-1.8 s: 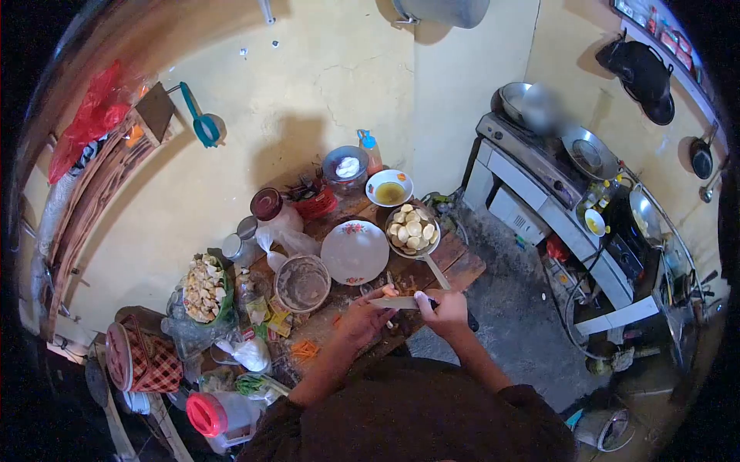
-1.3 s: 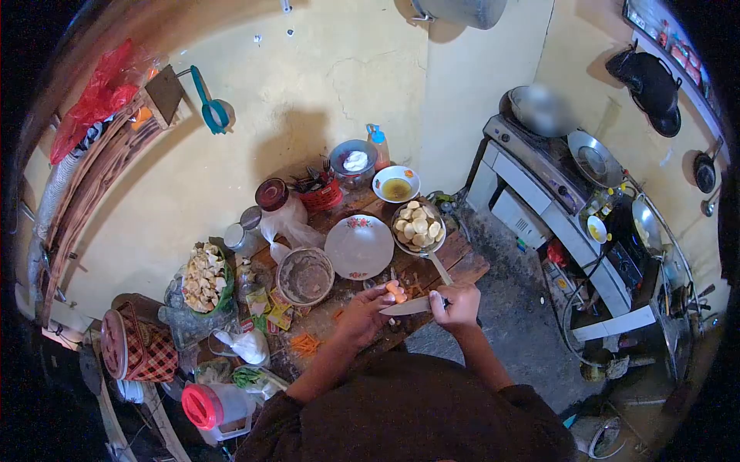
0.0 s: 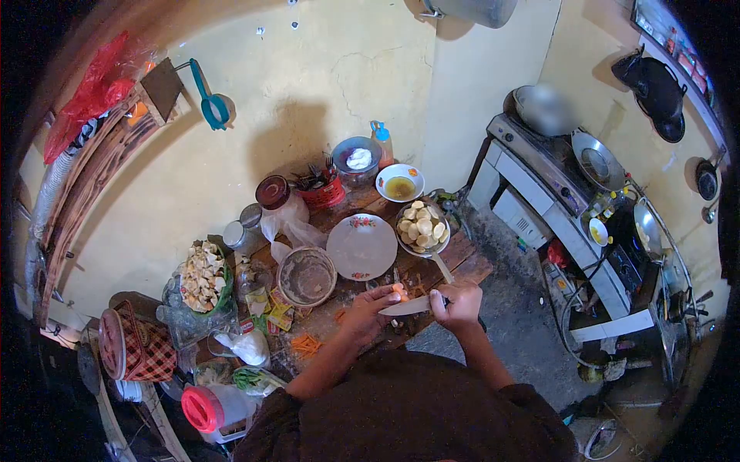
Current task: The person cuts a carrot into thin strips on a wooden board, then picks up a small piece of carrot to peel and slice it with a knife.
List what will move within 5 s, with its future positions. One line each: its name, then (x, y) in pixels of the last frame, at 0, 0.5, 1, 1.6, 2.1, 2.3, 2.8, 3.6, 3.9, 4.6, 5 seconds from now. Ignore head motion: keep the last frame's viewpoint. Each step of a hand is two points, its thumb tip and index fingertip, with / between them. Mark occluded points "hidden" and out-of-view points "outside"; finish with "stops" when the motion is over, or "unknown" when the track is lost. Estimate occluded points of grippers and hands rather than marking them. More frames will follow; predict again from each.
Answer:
kitchen knife: (412, 306) (412, 308) (410, 311) (403, 306) (415, 282) (411, 291) (402, 305) (402, 305) (401, 309) (404, 306) (398, 301)
small carrot piece: (399, 291) (402, 292) (408, 298) (413, 312) (403, 301) (392, 290) (389, 288) (389, 289) (392, 292) (401, 295) (412, 305)
left hand: (394, 295)/(399, 289) (397, 297)/(402, 291) (402, 303)/(409, 297) (405, 312)/(410, 301) (397, 302)/(400, 293) (386, 295)/(388, 280) (384, 295)/(386, 278) (384, 296)/(387, 278) (388, 299)/(389, 282) (401, 309)/(403, 287) (405, 312)/(407, 300)
right hand: (435, 292)/(441, 300) (436, 293)/(440, 302) (430, 295)/(434, 301) (424, 291)/(431, 300) (434, 278)/(439, 284) (429, 282)/(433, 287) (421, 290)/(430, 299) stops

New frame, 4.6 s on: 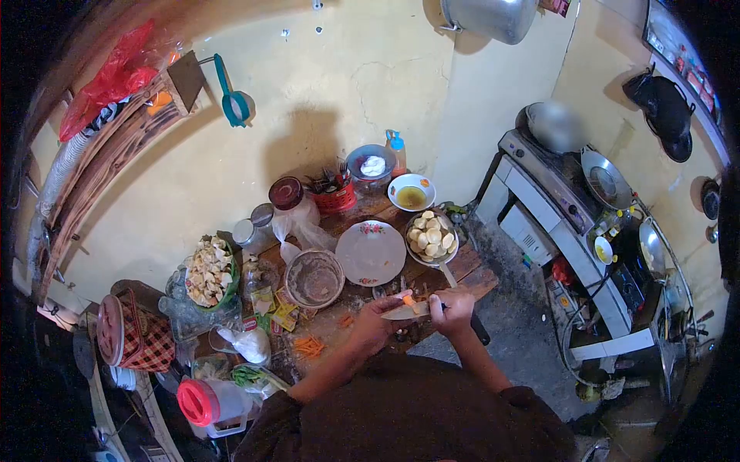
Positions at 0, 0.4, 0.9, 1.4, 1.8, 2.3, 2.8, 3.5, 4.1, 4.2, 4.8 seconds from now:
kitchen knife: (412, 311) (406, 306) (420, 289) (436, 293) (398, 332) (370, 363) (347, 358) (333, 365) (333, 363) stops
small carrot piece: (409, 300) (419, 310) (373, 330) (335, 345) (311, 353) (297, 364) (325, 359) (323, 361) (327, 358) stops
left hand: (409, 313)/(412, 292) (412, 317)/(415, 305) (423, 327)/(423, 289) (352, 323)/(350, 311) (323, 360)/(318, 348) (313, 369)/(300, 358) (328, 366)/(326, 361) stops
right hand: (433, 295)/(440, 306) (430, 292)/(437, 303) (441, 303)/(447, 299) (441, 315)/(448, 309) (402, 351)/(406, 346) (378, 368)/(386, 367) (359, 372)/(366, 370) (342, 375)/(353, 376) (343, 375)/(352, 376) (348, 372)/(357, 375) (346, 369)/(356, 373)

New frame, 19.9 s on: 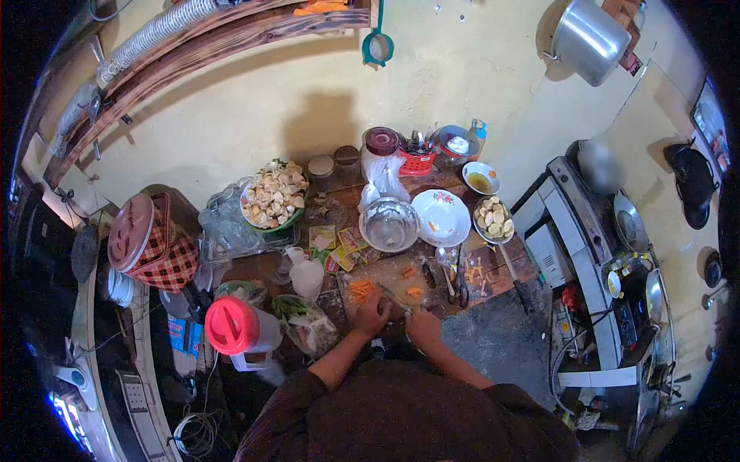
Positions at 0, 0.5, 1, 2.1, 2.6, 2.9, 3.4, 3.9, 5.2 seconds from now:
kitchen knife: (394, 298) (416, 300) (441, 287) (427, 297) (417, 299) (416, 295) (421, 304) (416, 301) (415, 301)
small carrot piece: (384, 303) (396, 301) hidden (403, 288) stops
left hand: (390, 306)/(386, 296) (399, 310)/(388, 290) (396, 312)/(384, 293) (405, 302)/(406, 297) (407, 305)/(410, 297) (403, 302)/(406, 294) stops
right hand: (407, 315)/(416, 310) (433, 319)/(440, 315) (455, 300)/(458, 298) (439, 310)/(441, 312) (431, 312)/(435, 313) stops

